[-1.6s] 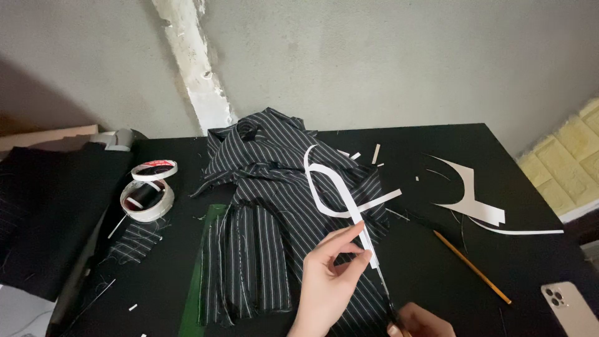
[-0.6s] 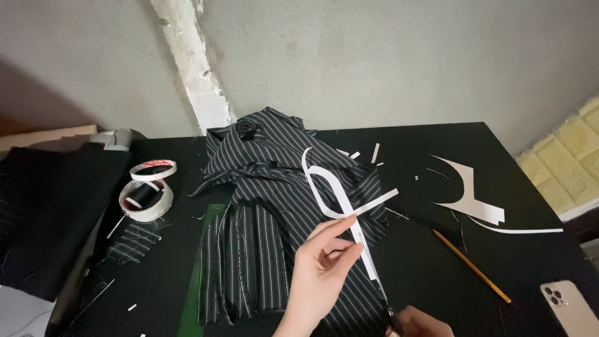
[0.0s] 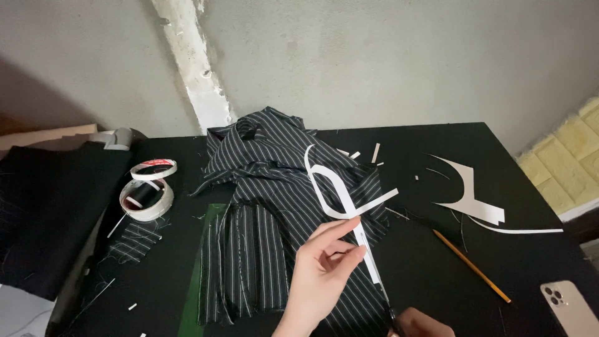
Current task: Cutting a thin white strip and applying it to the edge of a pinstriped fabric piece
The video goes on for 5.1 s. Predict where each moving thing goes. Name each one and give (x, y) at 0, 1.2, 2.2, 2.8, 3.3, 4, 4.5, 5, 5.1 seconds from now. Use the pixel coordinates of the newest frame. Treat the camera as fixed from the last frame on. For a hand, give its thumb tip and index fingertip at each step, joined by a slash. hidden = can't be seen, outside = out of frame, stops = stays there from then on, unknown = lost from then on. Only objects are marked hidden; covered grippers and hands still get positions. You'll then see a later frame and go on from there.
orange-handled scissors: (391, 312) (441, 307) (444, 282) (446, 277) (445, 278) (445, 291) (424, 309) (402, 312) (400, 312)
curved white paper cutout: (342, 196) (339, 193) (367, 195) (369, 196) (370, 197) (353, 195) (340, 192) stops
left hand: (364, 251)/(362, 221) (358, 247)/(356, 222) (369, 284)/(373, 249) (367, 293)/(374, 245) (368, 297)/(374, 244) (365, 274)/(362, 225) (354, 247)/(348, 210) (351, 241)/(345, 211) (350, 240)/(344, 211)
right hand: (399, 330)/(398, 328) (436, 322)/(447, 323) (447, 306)/(483, 296) (455, 304)/(485, 295) (456, 303)/(481, 295) (455, 322)/(485, 306) (454, 329)/(457, 326) outside outside

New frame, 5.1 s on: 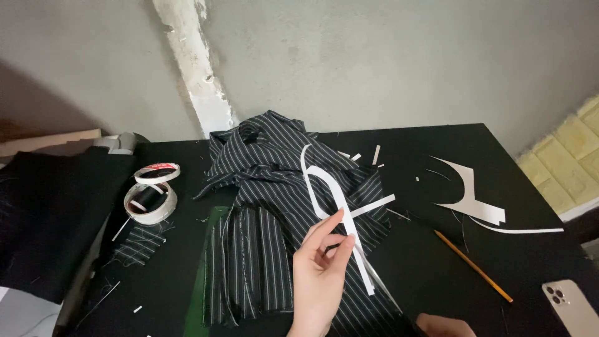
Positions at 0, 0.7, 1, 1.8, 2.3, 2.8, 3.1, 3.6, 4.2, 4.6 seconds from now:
orange-handled scissors: (402, 312) (394, 304) (394, 305) (395, 309) (452, 294) (453, 284) (444, 280) (445, 282) (449, 282) (487, 218)
curved white paper cutout: (338, 196) (341, 196) (340, 194) (341, 197) (337, 193) (339, 199) (338, 203) (365, 195) (375, 191) (357, 132)
left hand: (351, 240)/(345, 211) (360, 246)/(354, 217) (360, 246)/(353, 215) (362, 245)/(354, 215) (353, 246)/(346, 217) (360, 253)/(352, 222) (366, 262)/(357, 232) (373, 285)/(370, 240) (375, 294)/(379, 239) (363, 295)/(359, 230)
right hand: outside (387, 307)/(388, 319) (386, 306)/(390, 313) (385, 312)/(392, 318) (458, 306)/(452, 301) (471, 306)/(479, 297) (449, 302)/(482, 297) (453, 303)/(482, 293) (461, 305)/(486, 298) (484, 241)/(512, 254)

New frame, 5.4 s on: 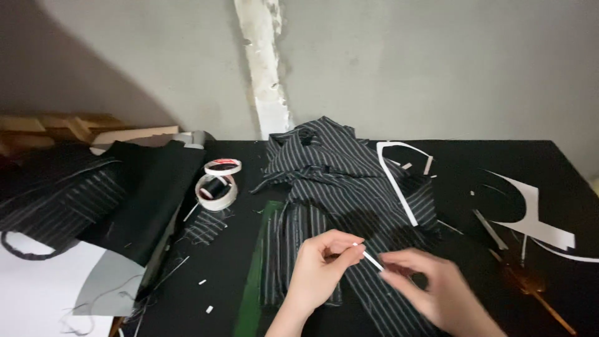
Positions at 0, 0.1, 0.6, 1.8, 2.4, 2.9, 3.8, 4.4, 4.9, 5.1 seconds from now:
thin white strip: (372, 259) (355, 251) (303, 195) (283, 195) (288, 192) (321, 161) (415, 321) (392, 273) (414, 248) (437, 260)
large pinstriped fabric: (344, 190) (344, 190) (344, 190) (344, 190) (344, 190) (344, 190) (344, 190) (349, 199) (352, 199) (356, 199)
small pleated pinstriped fabric piece: (296, 249) (296, 249) (304, 255) (299, 253) (300, 253) (295, 252) (263, 240) stops
left hand: (361, 248)/(362, 242) (347, 243)/(350, 240) (293, 214)/(288, 199) (283, 203)/(281, 198) (284, 201)/(284, 199) (276, 200)/(278, 194) outside outside outside (397, 323)/(394, 307)
right hand: (396, 269)/(392, 257) (366, 260)/(361, 258) (311, 194)/(309, 196) (289, 199)/(286, 198) (289, 200)/(288, 196) (319, 187)/(318, 186) (436, 336)/(431, 329) (408, 278)/(410, 287) (432, 261)/(429, 262) (452, 281)/(447, 276)

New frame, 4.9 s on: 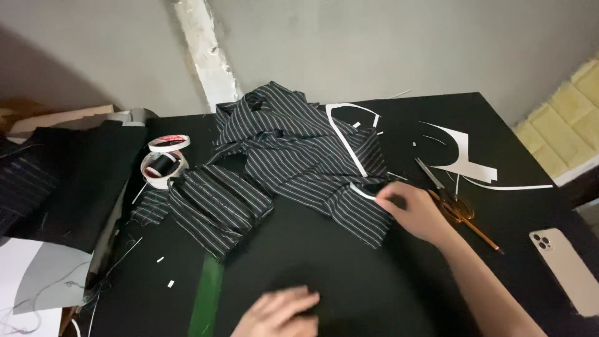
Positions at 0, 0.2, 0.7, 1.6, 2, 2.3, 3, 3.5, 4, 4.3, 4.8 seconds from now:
thin white strip: (362, 193) (383, 201) (376, 213) (379, 264) (375, 259) (369, 249) (367, 249) (370, 258) (373, 264) stops
left hand: (313, 325)/(320, 301) (350, 259)/(347, 246) (350, 262)/(336, 270) (337, 219)/(339, 205) (364, 260)/(373, 251) (370, 271)/(373, 253) (371, 264)/(365, 242) (377, 261)/(365, 246) (381, 267)/(363, 246) stops
right hand: (378, 201)/(376, 204) (396, 216)/(392, 214) (392, 224)/(394, 230) (394, 278)/(385, 264) (382, 266)/(384, 270) (380, 268)/(386, 273) (389, 268)/(382, 253) (392, 283)/(385, 264) (395, 289)/(387, 269) stops

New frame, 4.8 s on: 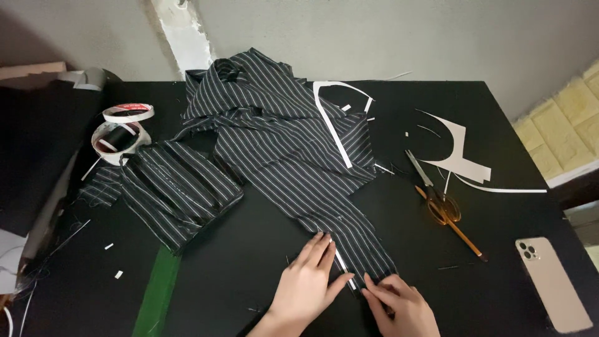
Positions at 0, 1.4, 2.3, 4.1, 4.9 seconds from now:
orange-handled scissors: (432, 189) (432, 189) (432, 189) (314, 286) (316, 265)
thin white strip: (343, 267) (335, 253) (342, 259) (414, 239) (414, 239)
left hand: (352, 274)/(333, 245) (317, 236)/(322, 228) (325, 232)/(319, 237) (315, 222)/(310, 202) (313, 220)/(309, 203)
right hand: (366, 295)/(360, 276) (343, 281)/(338, 261) (357, 274)/(351, 271) (295, 312)/(307, 296) (305, 287)/(311, 273)

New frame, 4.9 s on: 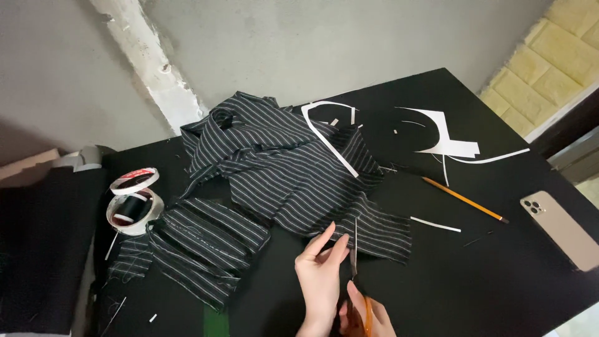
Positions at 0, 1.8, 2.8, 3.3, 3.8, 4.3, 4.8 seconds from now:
orange-handled scissors: (355, 279) (441, 278) (378, 201) (367, 248) (358, 284) (351, 313) (352, 312)
large pinstriped fabric: (288, 172) (291, 170) (280, 177) stops
left hand: (344, 239)/(334, 223) (332, 237)/(312, 216) (307, 256)/(302, 233) (309, 265)/(309, 246) (318, 284)/(308, 248) (324, 289)/(313, 247) (327, 291)/(314, 246)
right hand: (350, 304)/(350, 289) (433, 313)/(436, 311) (354, 232)/(356, 233) unknown

